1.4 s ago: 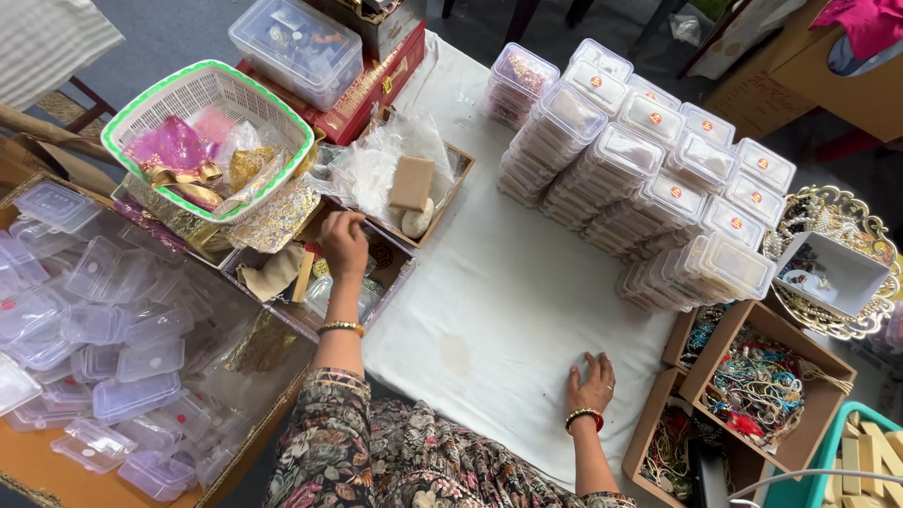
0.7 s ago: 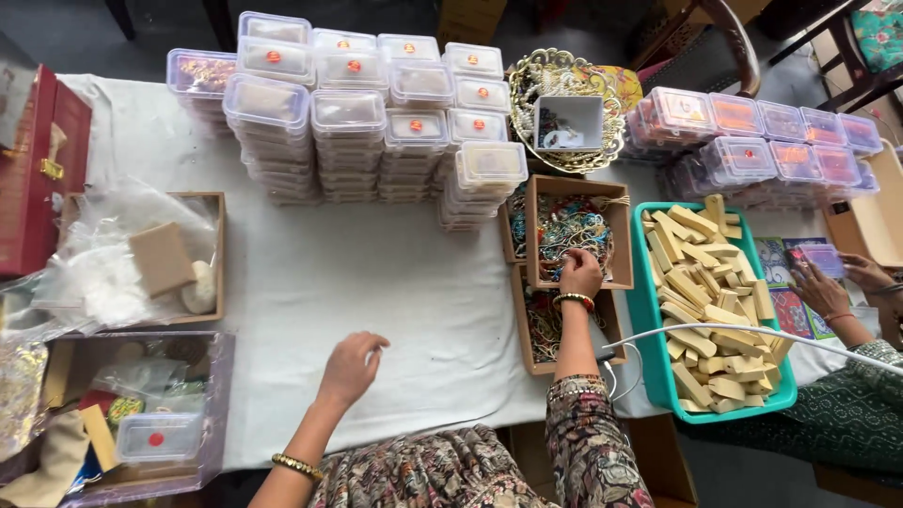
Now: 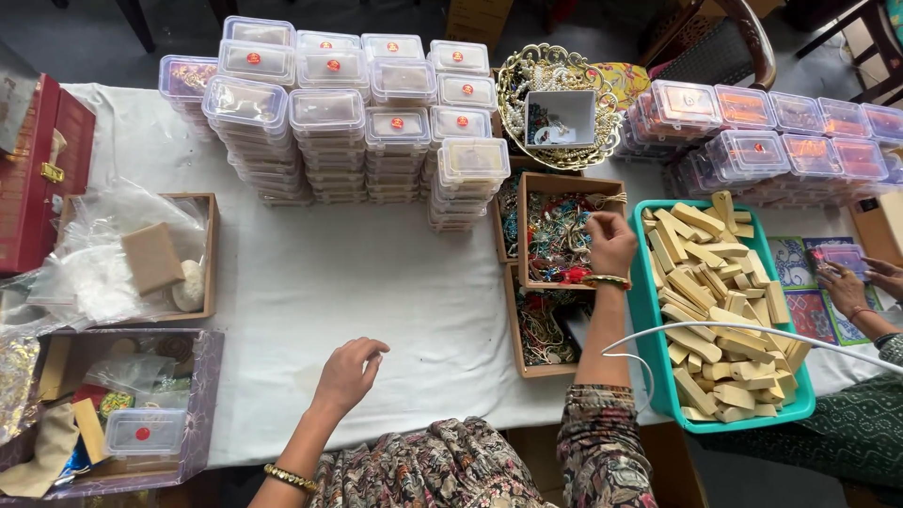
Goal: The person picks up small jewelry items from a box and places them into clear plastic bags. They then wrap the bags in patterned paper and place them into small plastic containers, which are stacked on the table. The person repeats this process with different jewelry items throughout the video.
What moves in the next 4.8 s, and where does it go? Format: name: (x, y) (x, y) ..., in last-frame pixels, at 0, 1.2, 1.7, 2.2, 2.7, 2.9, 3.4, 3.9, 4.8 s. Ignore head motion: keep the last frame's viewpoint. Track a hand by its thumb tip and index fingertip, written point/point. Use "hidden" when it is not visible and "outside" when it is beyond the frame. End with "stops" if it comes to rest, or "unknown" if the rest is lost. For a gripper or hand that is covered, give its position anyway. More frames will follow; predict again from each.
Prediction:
dark beaded necklace: (591, 220) (391, 308) (434, 324) (414, 336) (390, 327) (406, 333) (418, 346) (404, 346) (416, 351)
left hand: (378, 357)/(383, 352) (357, 289)/(366, 280) (421, 343)/(433, 334) (398, 336)/(409, 331) (389, 320)/(396, 309) (402, 343)/(415, 327) (419, 354)/(423, 346) (409, 343)/(414, 341) (416, 341)/(417, 345)
right hand: (588, 222)/(589, 220) (432, 327)/(427, 322) (439, 310)/(435, 300) (423, 333)/(417, 329) (415, 356)/(407, 336) (420, 345)/(415, 329) (426, 347)/(413, 313) (417, 346)/(407, 327) (429, 341)/(419, 303)

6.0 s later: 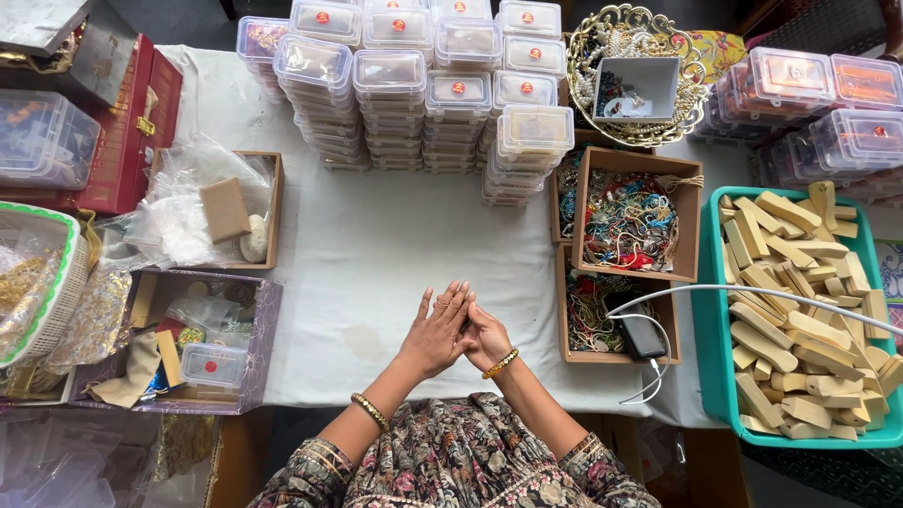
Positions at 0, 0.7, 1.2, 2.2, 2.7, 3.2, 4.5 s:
dark beaded necklace: hidden hidden (462, 300) (472, 300) (475, 307) (477, 328) (448, 309)
small clear plastic bag: hidden hidden hidden (113, 179) (405, 270) (413, 270) (420, 280)
left hand: (478, 342)/(471, 293) (470, 352)/(464, 301) (399, 281)/(394, 260) (123, 197)/(128, 204) (381, 284)/(351, 264) (423, 299)/(429, 286) (426, 292)/(421, 295)
right hand: (474, 300)/(449, 292) (471, 296)/(447, 292) (471, 286)/(458, 279) (478, 282)/(470, 281) (487, 297)/(476, 291) (486, 313)/(477, 310) (443, 293)/(444, 296)

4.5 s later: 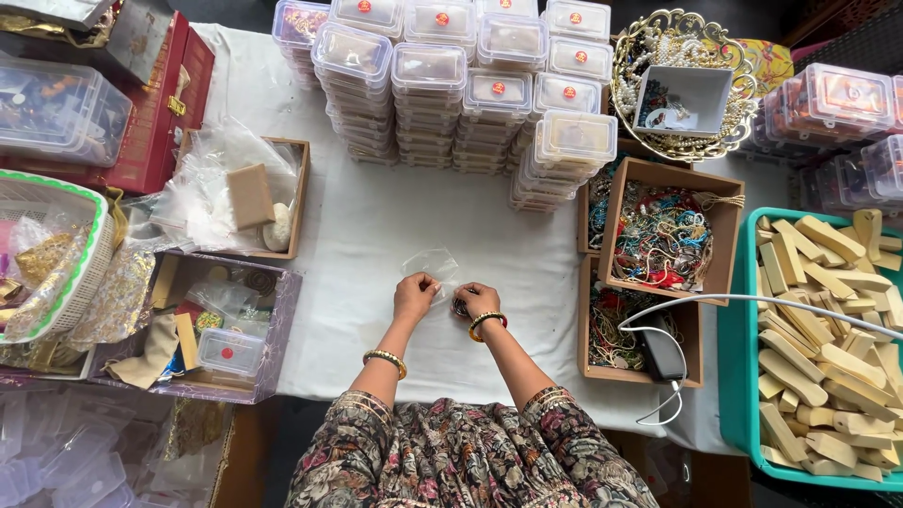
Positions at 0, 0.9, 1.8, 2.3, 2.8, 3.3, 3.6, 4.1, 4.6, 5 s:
dark beaded necklace: (460, 303) (459, 296) (450, 285) (445, 279) (441, 282) (449, 274) (452, 287) (456, 281) (452, 292) (468, 286)
small clear plastic bag: (433, 272) (435, 272) (442, 272) (442, 272) (448, 278) (448, 281) (448, 293) (454, 282) (446, 289) (469, 281)
left hand: (438, 285)/(434, 287) (447, 290)/(443, 288) (453, 292)/(450, 289) (443, 301)/(441, 288) (440, 288)/(442, 278) (428, 288)/(430, 281) (428, 293)/(420, 300) (451, 322)/(447, 283) (345, 256)/(346, 245) (244, 260)/(246, 252)
right hand: (456, 288)/(456, 290) (461, 296)/(461, 283) (475, 292)/(481, 284) (469, 278)/(490, 262) (474, 265)/(471, 254) (465, 296)/(471, 289) (462, 292)/(467, 291) (457, 284)/(469, 264) (455, 296)/(459, 282) (466, 283)/(470, 277)

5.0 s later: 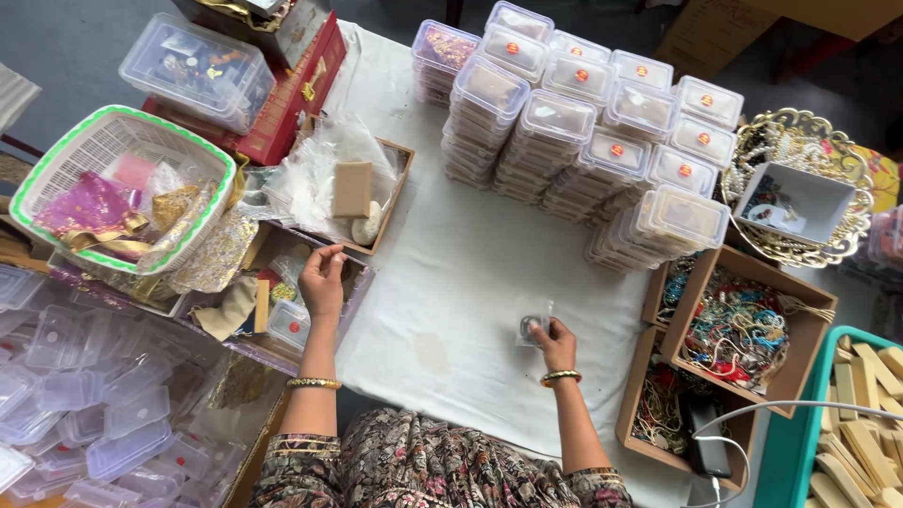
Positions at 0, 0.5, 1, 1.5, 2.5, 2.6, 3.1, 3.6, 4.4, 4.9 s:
dark beaded necklace: (531, 327) (526, 328) (528, 328) (523, 325) (572, 360) (569, 362) (556, 366) (531, 368) hidden hidden
small clear plastic bag: (532, 323) (527, 322) (529, 320) (524, 318) (578, 354) (575, 356) (561, 359) (530, 359) hidden hidden
gold and silver patterned pouch: (216, 255) (216, 255) (239, 237) (284, 193) (503, 346) (502, 345) (490, 309) stops
left hand: (338, 254)/(341, 248) (133, 201)/(135, 196) (247, 263)/(238, 226) (289, 211)/(290, 220) (480, 370)/(503, 361) (473, 338)/(489, 335) (514, 364)/(521, 338) (506, 340)/(504, 335) (506, 348)/(519, 339) (492, 376)/(504, 353)
right hand: (529, 324)/(533, 319) (529, 323)/(532, 327) (530, 320)/(533, 321) (527, 319)/(532, 322) (578, 358)/(581, 356) (576, 359)/(578, 358) (566, 363)/(565, 362) (543, 359)/(539, 357) (515, 338)/(515, 324) (521, 335)/(530, 316)

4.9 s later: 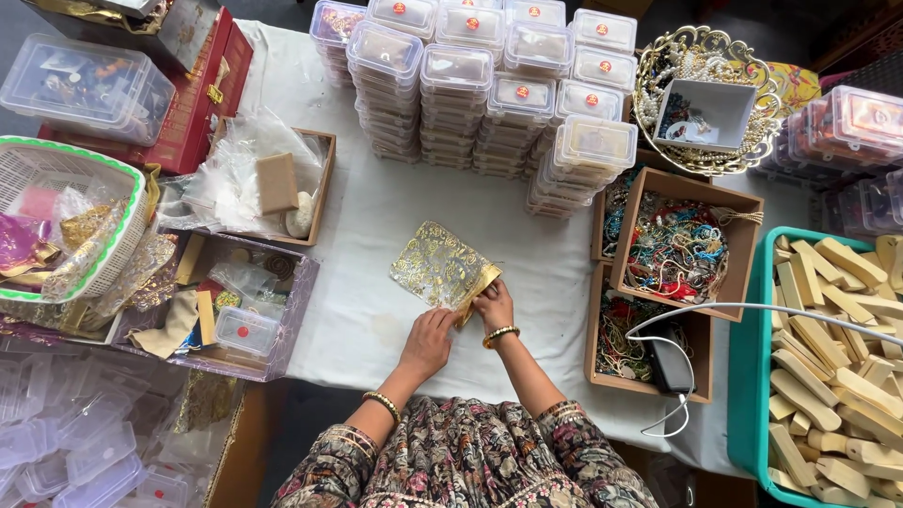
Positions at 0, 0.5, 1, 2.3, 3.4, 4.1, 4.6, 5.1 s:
left hand: (449, 338)/(457, 313) (445, 342)/(455, 314) (441, 340)/(456, 318) (412, 282)/(422, 274) (447, 297)/(452, 274) (425, 265)/(432, 253) (419, 274)/(410, 249) (405, 273)/(393, 253)
right hand: (479, 298)/(486, 277) (468, 274)/(474, 260) (467, 280)/(470, 271) (476, 297)/(499, 263) (483, 279)/(500, 248) (434, 276)/(442, 276) (440, 297)/(430, 263) (421, 311)/(418, 270)

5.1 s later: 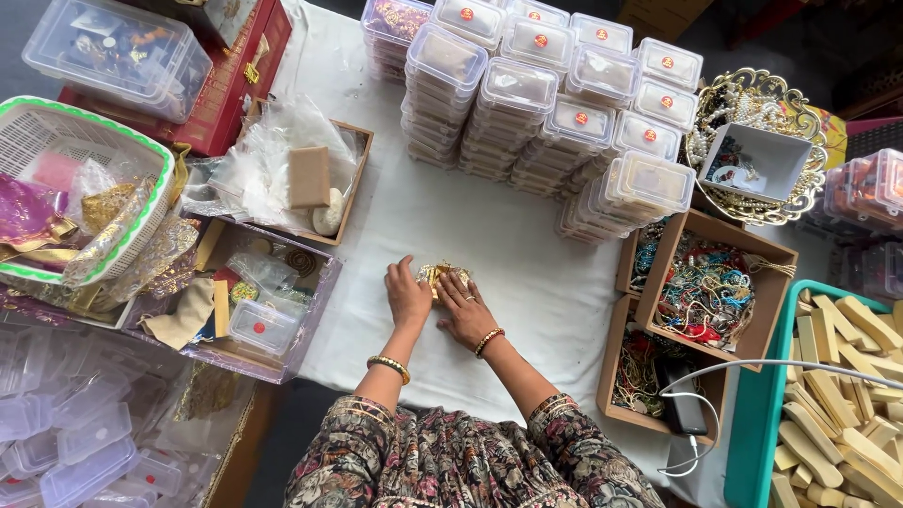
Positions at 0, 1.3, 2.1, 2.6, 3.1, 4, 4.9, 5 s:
gold and silver patterned pouch: (444, 281) (481, 292) (503, 299) (502, 298) (499, 302) (499, 331) (507, 321) (500, 323)
clear plastic container with red sticker: (262, 327) (262, 327) (262, 327) (263, 296) (389, 275) (469, 310) (474, 306) (476, 305)
left hand: (424, 282)/(415, 261) (472, 297)/(471, 291) (138, 389)/(130, 380) (284, 295)/(222, 271) (414, 285)/(397, 247) (455, 321)/(476, 289) (457, 311)/(475, 279) (456, 313)/(476, 280)
right hand: (437, 323)/(438, 280) (489, 292)/(495, 272) (501, 305)/(503, 300) (499, 303)/(503, 299) (495, 307)/(498, 301) (497, 338)/(493, 331) (505, 325)/(503, 317) (499, 327)/(494, 318)

